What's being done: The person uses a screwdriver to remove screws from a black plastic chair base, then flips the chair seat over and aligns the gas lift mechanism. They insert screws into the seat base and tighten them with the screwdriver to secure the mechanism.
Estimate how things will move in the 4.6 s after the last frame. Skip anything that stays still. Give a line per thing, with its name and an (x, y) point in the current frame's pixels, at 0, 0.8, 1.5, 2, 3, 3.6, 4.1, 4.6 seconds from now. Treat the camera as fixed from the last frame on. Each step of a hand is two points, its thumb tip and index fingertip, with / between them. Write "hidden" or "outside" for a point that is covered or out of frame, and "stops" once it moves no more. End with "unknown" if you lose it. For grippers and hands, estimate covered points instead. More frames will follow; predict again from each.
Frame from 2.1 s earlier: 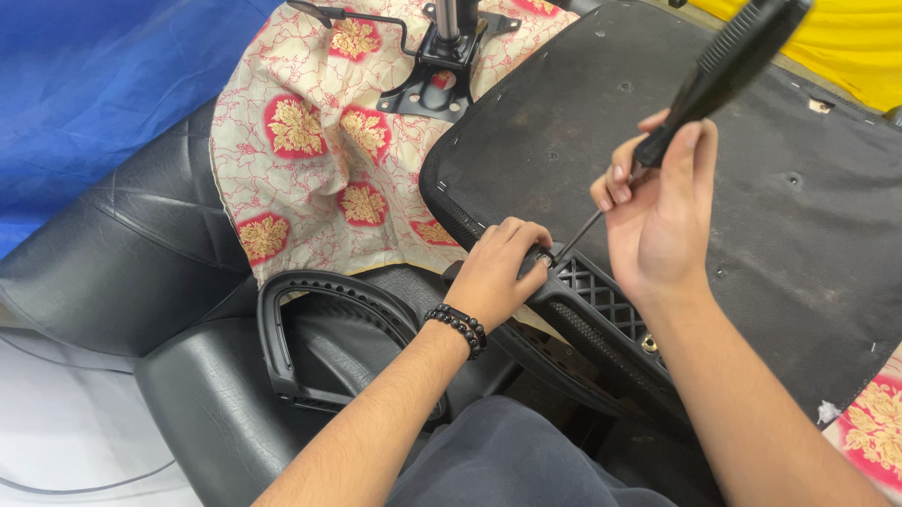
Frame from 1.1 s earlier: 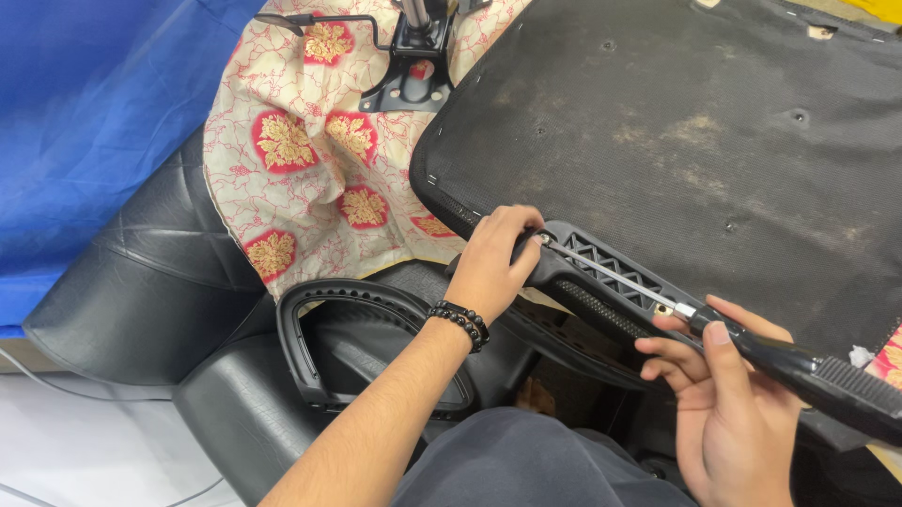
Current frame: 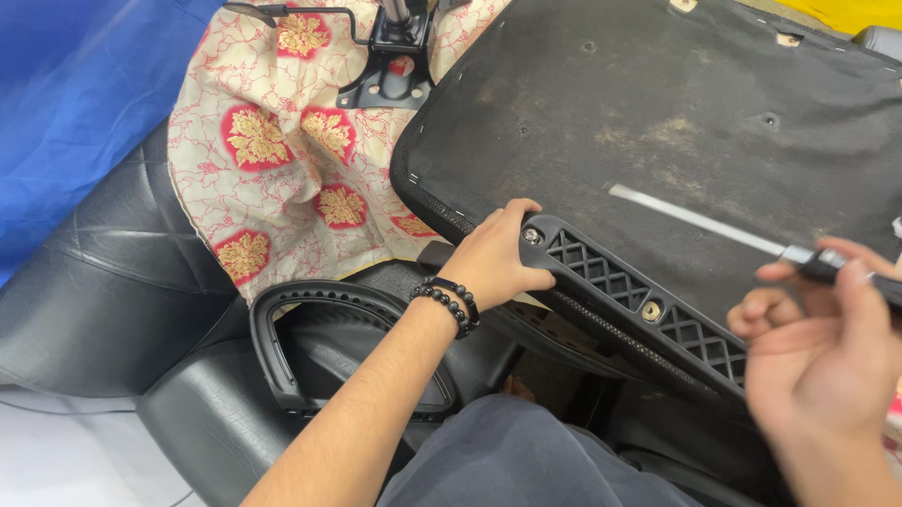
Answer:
black-handled flathead screwdriver: (806, 259) (779, 164) (766, 150) stops
black plastic armrest: (641, 318) (628, 314) (590, 326) (587, 323) (584, 325) (612, 329) (640, 345) (632, 341)
small metal screw: (533, 235) (533, 235) (513, 232) (561, 225) (663, 209) outside hidden hidden
left hand: (549, 281)/(532, 207) (545, 283)/(526, 208) (493, 213)/(513, 207) (480, 200)/(505, 211) (506, 245)/(507, 219) (494, 239)/(501, 229) (506, 249)/(513, 234) (494, 232)/(502, 235)
right hand: (860, 278)/(827, 268) (790, 148)/(789, 159) (513, 249)/(511, 232) (509, 249)/(499, 229) (675, 203)/(667, 198) outside outside (802, 366)/(793, 352)

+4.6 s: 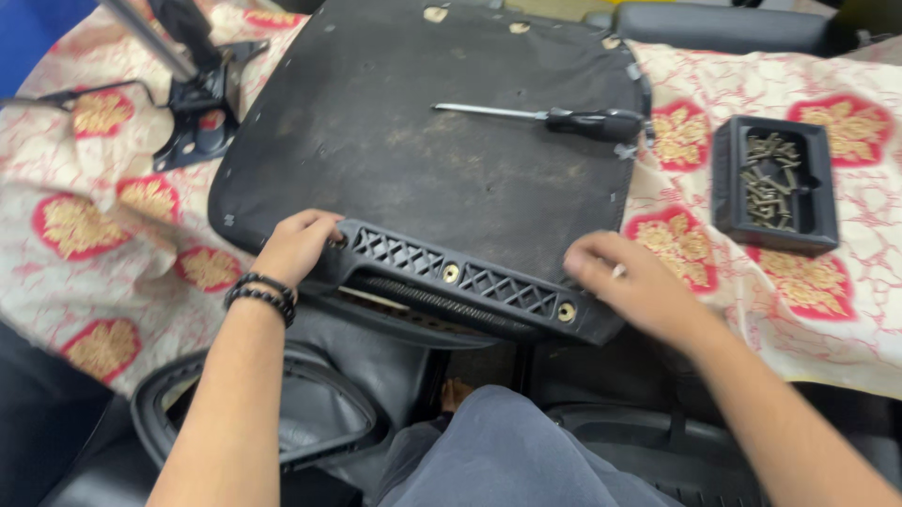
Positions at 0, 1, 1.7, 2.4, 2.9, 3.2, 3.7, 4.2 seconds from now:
black-handled flathead screwdriver: (543, 115) (543, 115) (543, 115) (543, 115) (543, 115) (543, 115) (543, 115) (579, 108)
black plastic armrest: (448, 282) (217, 386) (200, 410) (251, 363) (255, 351) (227, 369) (240, 366) (240, 366)
black chair seat: (430, 141) (430, 141) (430, 141) (430, 141) (430, 141) (430, 141) (430, 141) (454, 157)
left hand: (331, 224)/(344, 226) (125, 332)/(84, 323) (246, 400)/(220, 411) (253, 368)/(230, 387) (270, 362)/(243, 376) (253, 376)/(203, 386) (289, 264)/(293, 262) (315, 212)/(308, 221)
right hand: (582, 265)/(583, 258) (320, 424)/(320, 355) (279, 462)/(273, 436) (327, 464)/(338, 453) (270, 426)/(278, 418) (262, 427)/(268, 423) (313, 301)/(317, 298) (605, 150)/(626, 97)

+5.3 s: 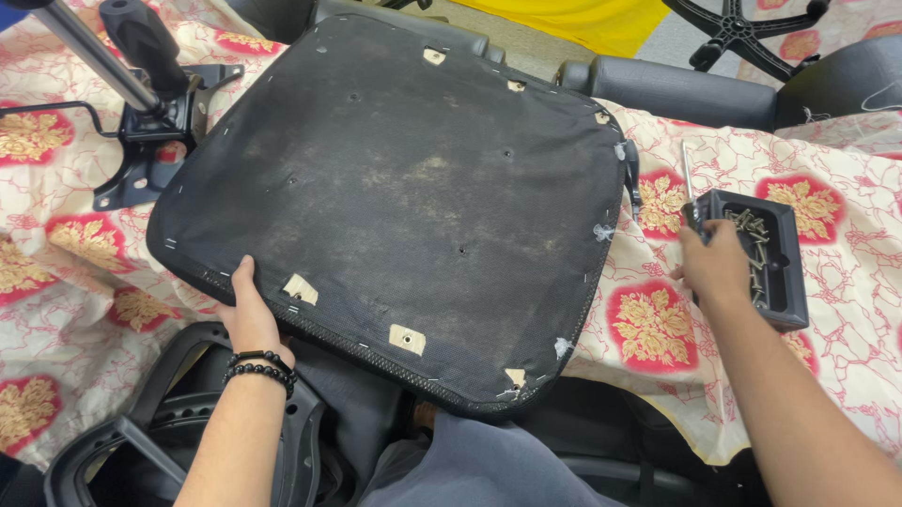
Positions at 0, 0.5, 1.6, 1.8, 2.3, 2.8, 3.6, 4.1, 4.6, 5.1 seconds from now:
black-handled flathead screwdriver: (692, 211) (663, 225) (655, 225) stops
black chair seat: (402, 211) (404, 210) (401, 202) (390, 211) (390, 223) (401, 223) (416, 242) (413, 231) (418, 250) (418, 250)
gas lift mechanism with mounting plate: (158, 121) (158, 121) (158, 121) (158, 121) (158, 121) (158, 121) (158, 121) (158, 121) (170, 124) (195, 148)
left hand: (247, 260)/(230, 284) (249, 259)/(234, 285) (217, 235)/(200, 230) (194, 220)/(194, 214) (208, 142)/(221, 141) (251, 153)/(248, 177) (264, 124)/(264, 143) (220, 120)/(228, 124) (158, 83)/(125, 74) (151, 66)/(160, 78)
right hand: (681, 230)/(703, 228) (641, 251)/(660, 219) (590, 128)/(595, 134) (594, 145)/(608, 150) (601, 263)/(621, 254) (601, 266)/(612, 280) (563, 252)/(577, 267) (566, 277)/(588, 282) (580, 289)/(594, 289) (583, 286)/(602, 288)

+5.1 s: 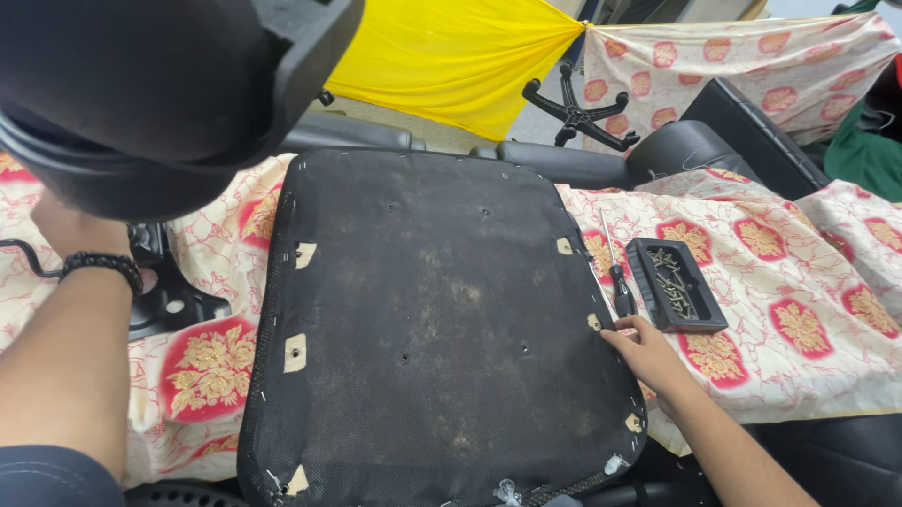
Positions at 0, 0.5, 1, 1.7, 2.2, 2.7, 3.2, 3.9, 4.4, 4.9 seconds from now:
gas lift mechanism with mounting plate: (141, 253) (127, 256) (92, 281) (268, 285) (359, 269) (514, 287) (534, 301) (543, 304) (559, 314) (509, 305)
left hand: (94, 166)/(96, 177) (56, 153)/(54, 177) outside/(16, 180) (121, 164)/(126, 200) (242, 121)/(239, 167) (424, 149)/(425, 186) (521, 179)/(518, 203) (554, 185)/(541, 206) (563, 197)/(548, 206) (537, 222)/(520, 222)
right hand: (604, 333)/(609, 331) (595, 333)/(605, 320) (590, 324)/(605, 317) (589, 316)/(615, 322) (592, 319)/(608, 327) (585, 291)/(572, 272) (545, 281)/(521, 276) (531, 254)/(524, 276) (534, 329)/(532, 275) (492, 346)/(508, 276)

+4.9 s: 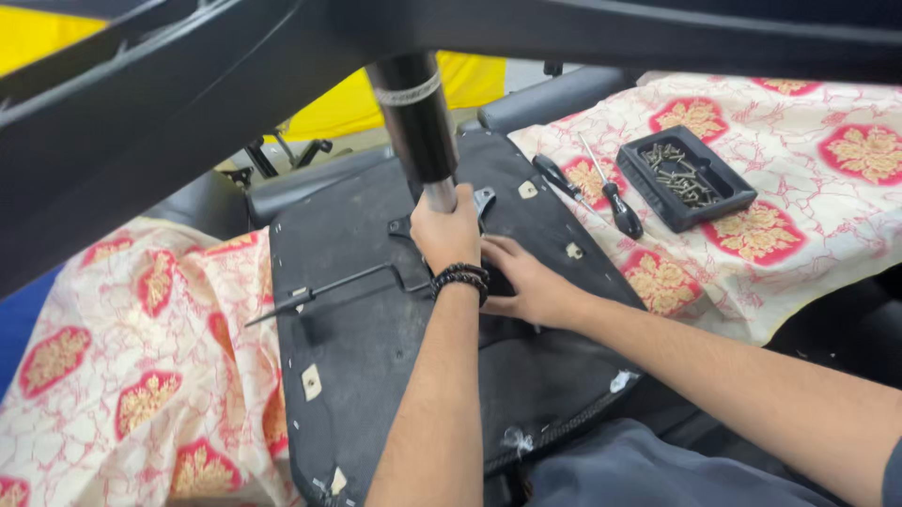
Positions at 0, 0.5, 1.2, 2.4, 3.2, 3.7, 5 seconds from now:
gas lift mechanism with mounting plate: (472, 268) (463, 255) (450, 261) (421, 264) (425, 256) (430, 255) (431, 262)
left hand: (469, 186)/(460, 191) (374, 317)/(376, 313) (432, 299)/(423, 303) (408, 306)/(400, 311) (393, 362)/(401, 343) (388, 364)/(395, 344) (397, 347)/(397, 338)
right hand: (479, 308)/(470, 242) (505, 280)/(504, 255) (534, 311)/(537, 302) (513, 299)/(522, 292) (517, 282)/(517, 278) (523, 273)/(528, 269) (517, 302)/(524, 295)

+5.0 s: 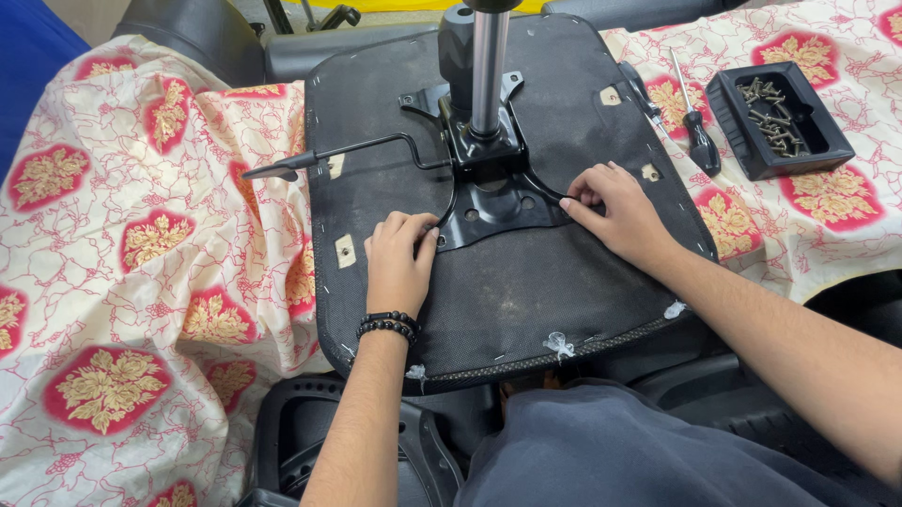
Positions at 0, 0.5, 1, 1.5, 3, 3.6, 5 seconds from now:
gas lift mechanism with mounting plate: (486, 146) (483, 144) (483, 143) (488, 149) (486, 149) (488, 151) (543, 135)
left hand: (434, 231)/(435, 223) (436, 230)/(435, 219) (431, 234)/(432, 226) (426, 243)/(434, 229) (430, 239)/(434, 231) (429, 238)/(433, 227) (695, 191)/(697, 186)
right hand: (567, 207)/(576, 201) (568, 202)/(575, 199) (569, 205)/(573, 202) (572, 200)/(575, 198) (571, 206)/(570, 198) (572, 206)/(568, 198) (741, 160)/(745, 147)

